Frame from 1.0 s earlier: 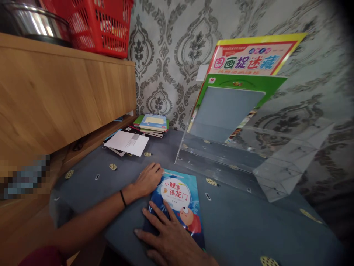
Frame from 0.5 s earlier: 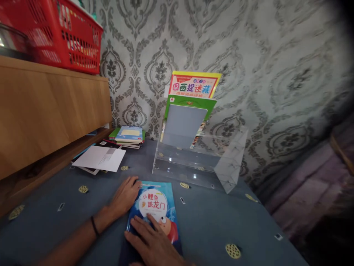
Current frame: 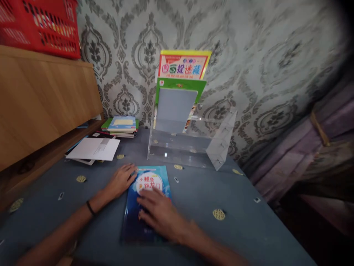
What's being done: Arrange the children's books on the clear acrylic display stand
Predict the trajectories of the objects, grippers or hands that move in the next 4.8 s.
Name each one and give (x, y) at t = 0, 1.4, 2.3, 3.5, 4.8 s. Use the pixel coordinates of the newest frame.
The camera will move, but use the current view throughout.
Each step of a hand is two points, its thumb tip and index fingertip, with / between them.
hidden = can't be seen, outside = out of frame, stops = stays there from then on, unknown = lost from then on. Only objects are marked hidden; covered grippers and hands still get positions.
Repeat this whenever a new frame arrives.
blue picture book with carp cover: (148, 199) (150, 197) (152, 196) (163, 212) (164, 208)
left hand: (136, 174)/(138, 169) (138, 192)/(140, 174) (164, 249)/(181, 245) (166, 241)/(168, 224) (173, 243)/(169, 229)
right hand: (140, 213)/(136, 199) outside/(124, 244) outside/(136, 253) outside (176, 240)/(174, 236)

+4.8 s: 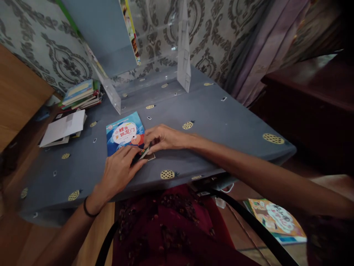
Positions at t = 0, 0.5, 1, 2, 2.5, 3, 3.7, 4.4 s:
blue picture book with carp cover: (129, 139) (131, 137) (131, 137) (127, 138) (118, 140) (117, 141) stops
left hand: (144, 158)/(142, 152) (147, 152)/(144, 156) (147, 154)/(145, 157) (153, 160)/(156, 148) (108, 159)/(106, 161) (137, 165)/(136, 154) (136, 158)/(135, 162) (133, 166)/(138, 162)
right hand: (145, 154)/(144, 153) (144, 150)/(153, 152) (145, 150)/(156, 152) (144, 129)/(150, 139) (142, 123)/(140, 129) (138, 144)/(133, 147) (136, 160)/(138, 160) (138, 163)/(138, 162)

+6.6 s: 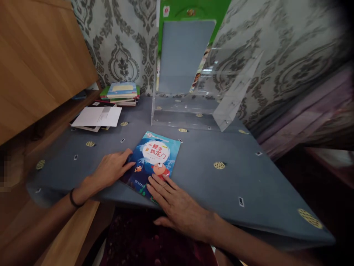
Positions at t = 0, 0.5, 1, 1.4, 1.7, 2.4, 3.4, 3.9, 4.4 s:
blue picture book with carp cover: (152, 163) (152, 165) (153, 161) (150, 147) (154, 148) (184, 19) (190, 19) (192, 14) (190, 29)
left hand: (134, 162)/(133, 156) (141, 153)/(136, 153) (137, 151)/(134, 151) (124, 140)/(128, 133) (124, 147)/(127, 137) (151, 30)/(144, 42) (162, 31)/(156, 35) (163, 30)/(157, 34) (166, 39)/(160, 43)
right hand: (152, 224)/(144, 188) (162, 201)/(161, 202) (164, 192)/(174, 161) (170, 179)/(160, 168) (172, 166)/(167, 155) (210, 63)/(198, 61) (204, 53)/(198, 45) (205, 51)/(199, 41) (202, 61)/(197, 53)

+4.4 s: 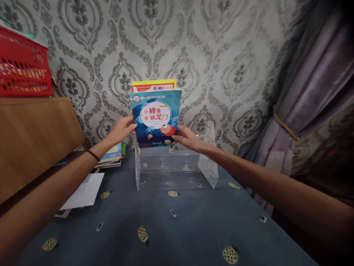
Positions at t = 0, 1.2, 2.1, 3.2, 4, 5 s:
blue picture book with carp cover: (156, 119) (155, 130) stops
left hand: (138, 126)/(135, 127) (136, 133)/(134, 137) (137, 130)/(134, 131) (137, 131)/(134, 129) (137, 130)/(136, 134) (134, 143)/(137, 138)
right hand: (170, 137)/(166, 130) (169, 144)/(170, 140) (171, 131)/(173, 131) (171, 132)/(174, 128) (172, 131)/(171, 130) (166, 134)/(168, 135)

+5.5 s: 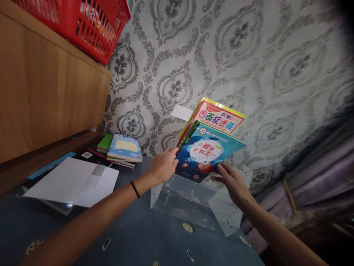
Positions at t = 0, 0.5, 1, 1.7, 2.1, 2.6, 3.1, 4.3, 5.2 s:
white Vatti booklet: (76, 183) (76, 183) (76, 183) (76, 183) (76, 183) (76, 183) (76, 183) (78, 180) (119, 217)
left hand: (175, 159)/(180, 151) (189, 142)/(192, 138) (192, 140)/(189, 142) (206, 138)/(195, 131) (207, 139)/(195, 132) (212, 141)/(197, 130) (193, 159)/(183, 145) (89, 200)/(102, 181) (129, 245)/(139, 235)
right hand: (215, 164)/(211, 164) (216, 164)/(213, 163) (228, 164)/(223, 158) (224, 164)/(222, 152) (220, 164)/(221, 151) (220, 170)/(220, 155) (215, 200)/(207, 193) (160, 250)/(151, 260) (161, 246)/(152, 229)

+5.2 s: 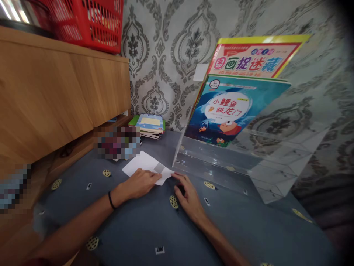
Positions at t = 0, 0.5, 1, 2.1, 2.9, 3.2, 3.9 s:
white Vatti booklet: (148, 168) (154, 176) (165, 168) (172, 214) (169, 209) (172, 214) (176, 213)
left hand: (153, 181)/(161, 178) (148, 187)/(160, 180) unknown
right hand: (176, 185)/(170, 175) (175, 190)/(166, 183) (182, 179)/(179, 180) (165, 184)/(162, 184) (145, 239)/(137, 234) (157, 202)/(152, 189) (179, 193)/(176, 182)

